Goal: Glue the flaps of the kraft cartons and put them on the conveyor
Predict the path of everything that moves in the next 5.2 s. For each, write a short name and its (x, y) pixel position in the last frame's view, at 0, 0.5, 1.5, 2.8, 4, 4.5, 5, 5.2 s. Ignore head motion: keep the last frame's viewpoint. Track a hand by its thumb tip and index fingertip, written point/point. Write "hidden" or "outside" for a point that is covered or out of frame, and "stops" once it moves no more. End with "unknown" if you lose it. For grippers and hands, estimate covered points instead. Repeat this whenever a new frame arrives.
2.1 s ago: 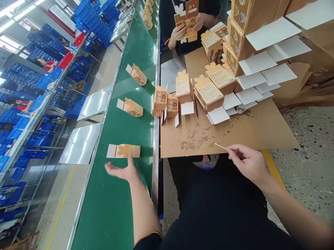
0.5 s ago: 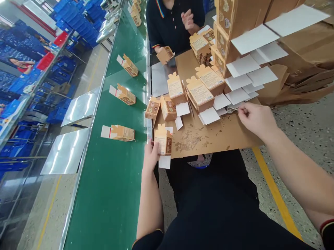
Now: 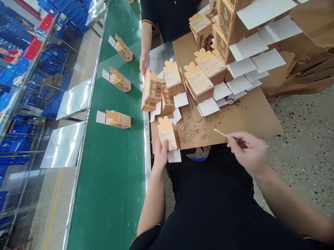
thin glue swab: (221, 133) (191, 142) (206, 145) (245, 128) (190, 142) (204, 136) (208, 143) (209, 142)
printed kraft carton: (168, 135) (164, 131) (171, 137) (123, 97) stops
printed kraft carton: (152, 91) (152, 91) (152, 91) (152, 95) (171, 129) (180, 133) (140, 147) (119, 155)
left hand: (165, 139)/(164, 135) (170, 133)/(161, 129) (178, 141)/(164, 134) (145, 102)/(143, 105) (173, 133)/(167, 127) (186, 139)/(170, 134) unknown
right hand: (228, 139)/(224, 140) (194, 144)/(193, 149) (212, 148)/(210, 152) (249, 132)/(247, 133) (193, 144)/(193, 148) (210, 139)/(208, 143) (214, 145)/(213, 149) (214, 144)/(214, 148)

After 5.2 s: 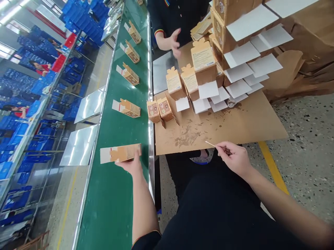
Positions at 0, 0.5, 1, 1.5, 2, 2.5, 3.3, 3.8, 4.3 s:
thin glue swab: (211, 144) (237, 118) (235, 102) (239, 109) (204, 137) (189, 137) (208, 144) (219, 134) (235, 118)
printed kraft carton: (124, 153) (129, 80) stops
printed kraft carton: (153, 110) (153, 110) (155, 121) (157, 132) (157, 132) (162, 133) (144, 143) (127, 108) (127, 108)
left hand: (140, 146)/(121, 151) (132, 137)/(124, 136) unknown
right hand: (215, 146)/(215, 150) (242, 123)/(240, 125) (239, 105)/(237, 109) (245, 113)/(244, 114) (210, 139)/(208, 142) (194, 140)/(194, 144) (213, 146)/(212, 151) (223, 136)/(222, 140) (239, 120)/(238, 124)

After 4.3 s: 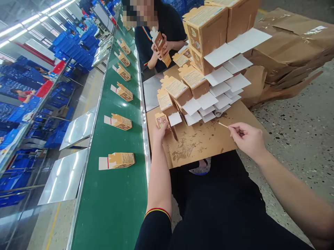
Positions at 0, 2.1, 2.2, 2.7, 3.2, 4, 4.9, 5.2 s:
thin glue swab: (224, 126) (206, 152) (206, 152) (209, 145) (206, 142) (240, 141) (237, 143) (239, 126)
printed kraft carton: hidden hidden (174, 151) (122, 166) (123, 158) (125, 121) stops
printed kraft carton: hidden hidden hidden hidden hidden (149, 132) (138, 160) (150, 171)
right hand: (228, 127)/(228, 131) (211, 154)/(210, 159) (211, 154)/(210, 159) (214, 147)/(214, 151) (210, 144)/(211, 147) (240, 145)/(244, 147) (243, 147)/(242, 150) (243, 128)/(243, 132)

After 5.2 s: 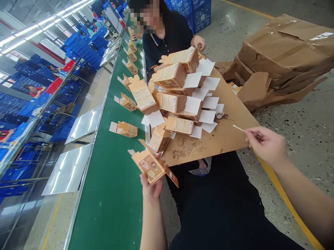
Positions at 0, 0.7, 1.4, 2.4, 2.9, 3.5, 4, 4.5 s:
thin glue swab: (239, 128) (225, 114) (200, 150) (225, 150) (224, 144) (225, 119) (222, 119) (189, 158)
printed kraft carton: (150, 166) (171, 150) (180, 149) (129, 178) (126, 131) stops
printed kraft carton: (159, 140) (159, 140) (159, 140) (159, 140) (159, 140) (157, 149) (160, 152) (160, 152)
left hand: (139, 177)/(150, 156) (176, 155)/(166, 147) (186, 154)/(170, 148) (149, 169)/(131, 171) (123, 178)/(102, 186) (155, 152)/(157, 147) (162, 155)/(157, 146) (163, 150)/(159, 146)
right hand: (243, 130)/(244, 135) (229, 119)/(228, 121) (206, 152)/(204, 156) (229, 153)/(229, 156) (227, 146)/(229, 148) (229, 121)/(229, 123) (225, 123)/(225, 126) (194, 159)/(194, 164)

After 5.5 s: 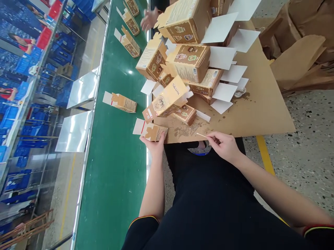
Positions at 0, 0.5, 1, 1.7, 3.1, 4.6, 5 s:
thin glue swab: (202, 135) (204, 136) (227, 129) (241, 92) (199, 136) (254, 114) (256, 97)
printed kraft carton: (154, 132) (143, 111) (119, 68) stops
printed kraft carton: (168, 98) (168, 98) (168, 98) hidden hidden (128, 91) (128, 91)
printed kraft carton: (185, 113) (185, 113) (185, 113) (185, 113) (185, 113) (186, 121) (163, 130)
right hand: (207, 137)/(206, 141) (208, 138)/(208, 142) (233, 131)/(231, 134) (245, 94)/(247, 98) (203, 138)/(202, 143) (256, 117)/(256, 121) (259, 102)/(259, 104)

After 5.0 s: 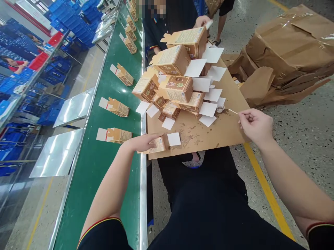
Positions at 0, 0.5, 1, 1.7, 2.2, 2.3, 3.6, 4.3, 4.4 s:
thin glue swab: (233, 112) (224, 108) (236, 112) (182, 147) (194, 139) (196, 139) (226, 109) (227, 118) (217, 127)
printed kraft carton: (157, 144) (155, 137) (155, 141) (161, 134) (168, 138) (168, 138) (113, 133) stops
printed kraft carton: (146, 85) (146, 85) (146, 85) (146, 85) (146, 85) (146, 85) (146, 85) (128, 123) (141, 130)
left hand: (156, 145)/(159, 133) (165, 147)/(162, 137) (152, 142)/(151, 138) (166, 138)/(156, 130) (178, 144)/(160, 138) (178, 143)/(161, 138) (120, 78)/(119, 84) (132, 129)/(131, 118) (149, 136)/(146, 125)
right hand: (237, 116)/(237, 117) (228, 110)/(227, 112) (238, 113)/(241, 117) (185, 149)/(184, 153) (198, 142)/(197, 145) (200, 142)/(199, 146) (228, 112)/(229, 115) (229, 121)/(229, 125) (220, 129)/(219, 132)

